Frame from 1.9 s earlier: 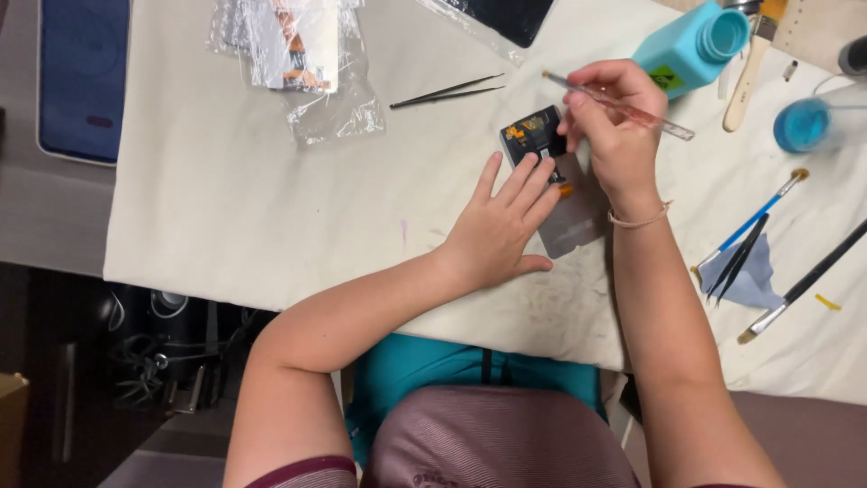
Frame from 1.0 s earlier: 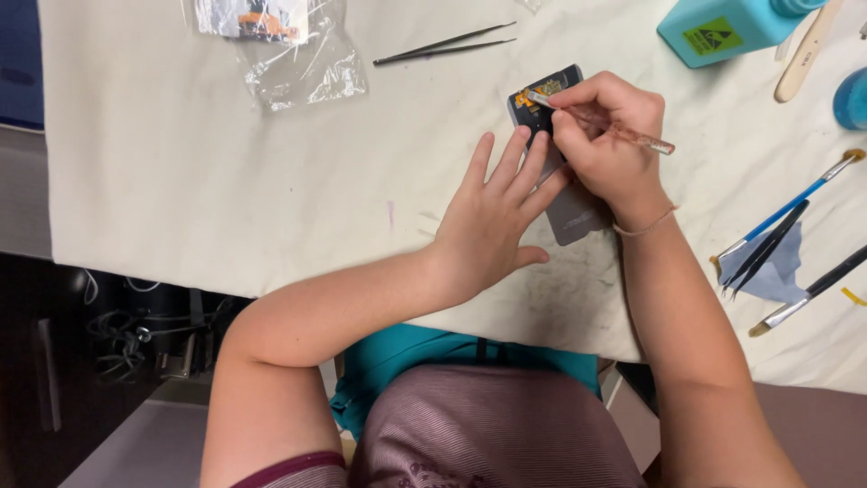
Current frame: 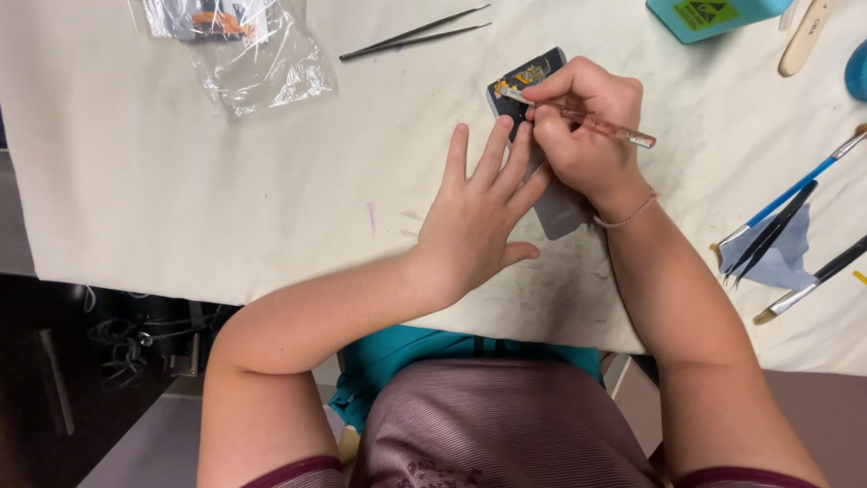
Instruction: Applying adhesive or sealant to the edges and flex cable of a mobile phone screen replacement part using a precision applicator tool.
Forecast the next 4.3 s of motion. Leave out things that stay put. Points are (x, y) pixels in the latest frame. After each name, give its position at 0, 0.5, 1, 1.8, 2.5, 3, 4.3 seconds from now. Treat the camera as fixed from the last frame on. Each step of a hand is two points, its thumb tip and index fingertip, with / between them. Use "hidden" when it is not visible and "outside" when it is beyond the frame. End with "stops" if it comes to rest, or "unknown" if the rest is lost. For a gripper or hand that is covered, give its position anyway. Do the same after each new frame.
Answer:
small brush with clear glittery handle: (578, 115) (584, 111) (588, 106) (598, 109) (601, 110) (594, 102) (619, 89)
right hand: (552, 102)/(531, 100) (554, 99)/(535, 94) (559, 95)/(544, 90) (568, 101)/(549, 96) (571, 104)/(551, 100) (564, 90)/(549, 85) (583, 81)/(566, 78)

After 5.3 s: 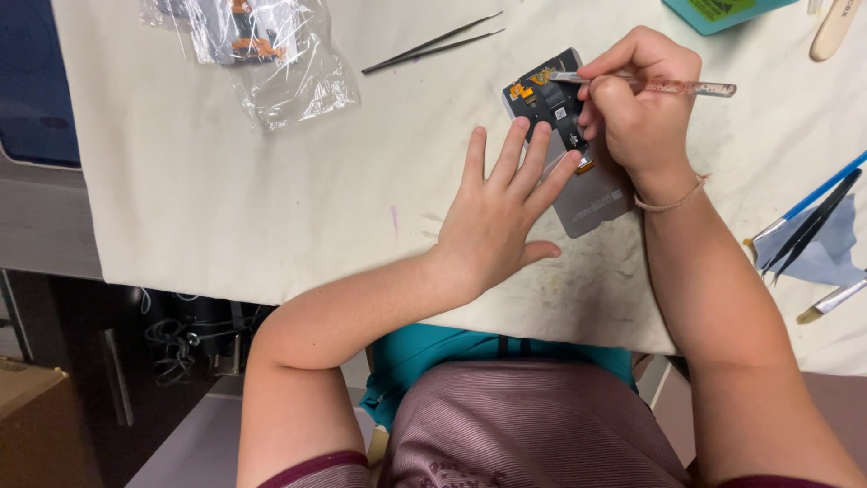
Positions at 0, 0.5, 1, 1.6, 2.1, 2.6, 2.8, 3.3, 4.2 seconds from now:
left hand: (563, 255)/(579, 153) (561, 255)/(579, 152) (562, 254)/(579, 152) (538, 235)/(559, 153) stops

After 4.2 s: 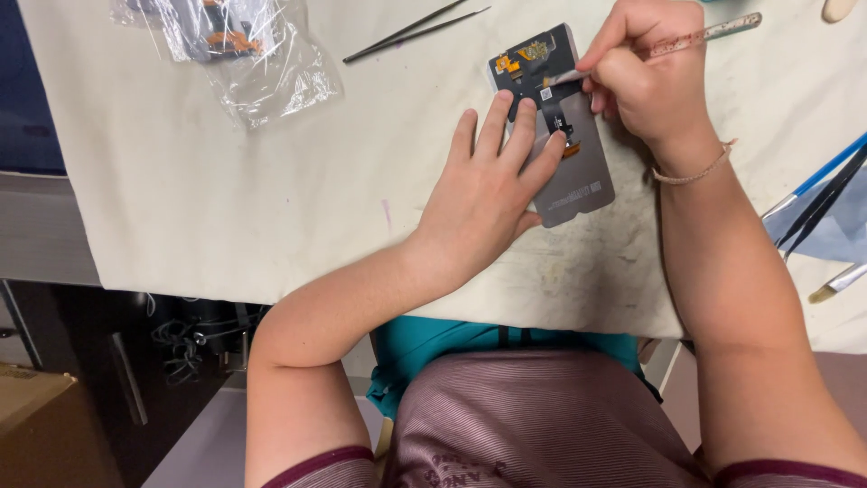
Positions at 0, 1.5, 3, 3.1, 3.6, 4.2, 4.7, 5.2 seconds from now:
small brush with clear glittery handle: (650, 50) (642, 90) (645, 93) (649, 99) (642, 113) (642, 109) (653, 105) (660, 112)
left hand: (538, 220)/(558, 133) (535, 218)/(559, 136) (535, 217)/(576, 145) (531, 215)/(583, 143) (527, 266)/(580, 168) stops
right hand: (604, 62)/(584, 68) (604, 94)/(580, 94) (605, 100)/(583, 100) (607, 98)/(587, 95) (600, 116)/(586, 119) (599, 109)/(583, 110) (612, 106)/(594, 102) (622, 123)/(601, 123)

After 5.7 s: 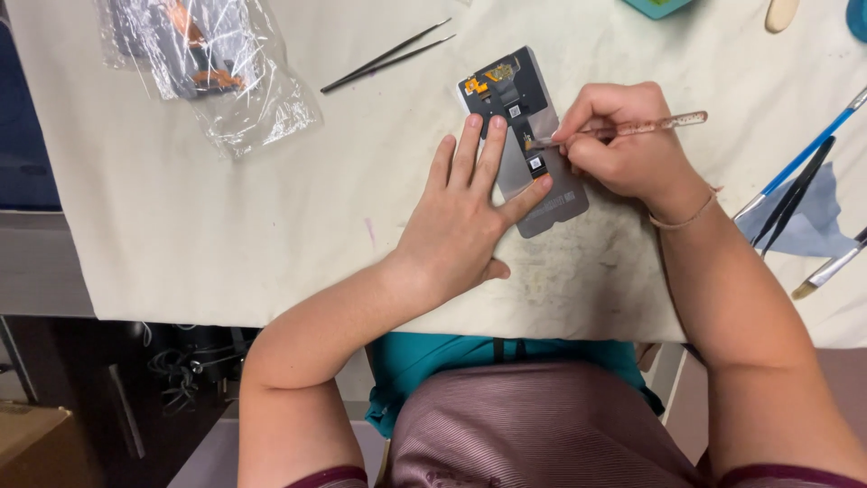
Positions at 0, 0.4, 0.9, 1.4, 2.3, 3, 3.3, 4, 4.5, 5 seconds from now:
small brush with clear glittery handle: (615, 130) (612, 145) (614, 141) (616, 146) (623, 153) (623, 141) (630, 140) (633, 143) (628, 151) (688, 131)
phone screen with orange flex cable: (523, 141) (525, 142) (528, 150) (526, 152) (521, 148) (522, 148) (522, 148) (523, 149) (524, 149) (530, 161)
left hand: (506, 277)/(553, 176) (509, 277)/(553, 176) (544, 288)/(555, 182) (548, 286)/(557, 189) (546, 290)/(556, 187) (544, 285)/(556, 186) (545, 287)/(556, 187) (546, 288)/(557, 187) (540, 289)/(557, 188) (556, 308)/(564, 198)
right hand: (581, 139)/(563, 142) (571, 144)/(558, 144) (576, 152)/(565, 154) (580, 159)/(568, 160) (589, 166)/(573, 171) (590, 153)/(572, 154) (594, 154)/(577, 159) (594, 155)/(581, 164) (596, 166)/(578, 171) (666, 99)/(642, 81)

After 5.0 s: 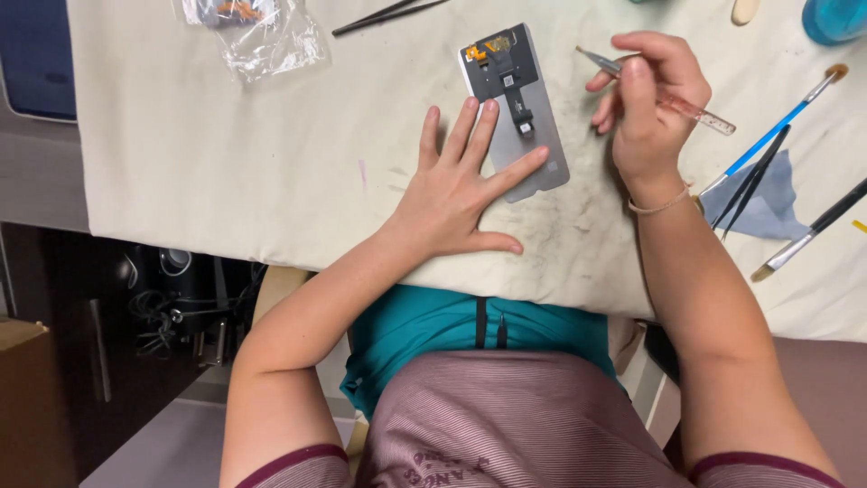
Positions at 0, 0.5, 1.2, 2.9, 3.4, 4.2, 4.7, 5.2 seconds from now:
small brush with clear glittery handle: (656, 91) (656, 101) (544, 200) (539, 115) (535, 114) (545, 118) (552, 116) (560, 107)
phone screen with orange flex cable: (515, 114) (516, 148) (495, 146) (513, 164) (518, 166) hidden hidden (517, 167)
left hand: (528, 258)/(543, 153) (548, 214)/(535, 161) (487, 42)/(494, 11) (475, 31)/(456, 21) (475, 54)/(461, 24) unknown
right hand: (637, 56)/(619, 45) (644, 73)/(619, 39) (508, 203)/(519, 187) (519, 106)/(504, 103) (515, 105)/(502, 101) (519, 113)/(504, 110) (528, 109)/(512, 106) (539, 108)/(517, 102)

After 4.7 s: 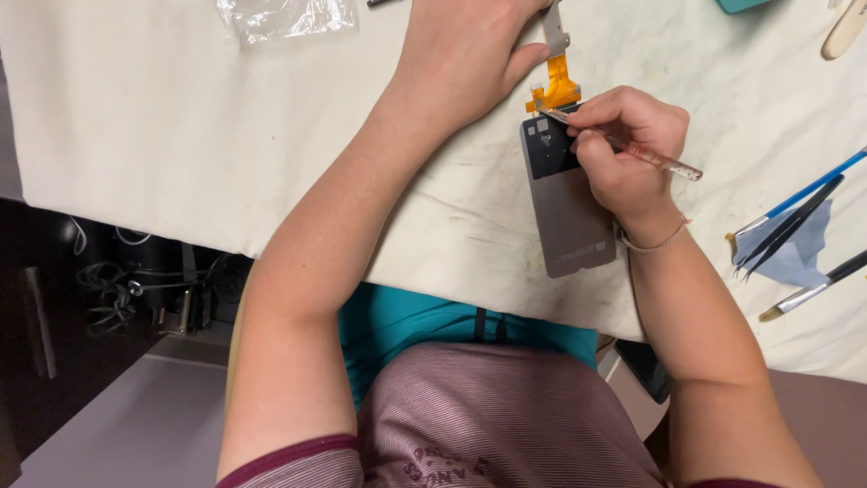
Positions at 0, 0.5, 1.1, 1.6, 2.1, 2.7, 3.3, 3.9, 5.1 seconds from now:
small brush with clear glittery handle: (619, 142) (628, 131) (636, 129) (646, 121) (649, 119) (653, 115) (666, 113) (671, 110) (664, 106)
right hand: (591, 128)/(574, 122) (602, 128)/(580, 117) (609, 124)/(586, 118) (614, 121)/(591, 112) (617, 118)/(592, 111) (621, 115)/(600, 110) (629, 115)/(609, 108) (636, 111)/(615, 103) (629, 107)/(611, 99)

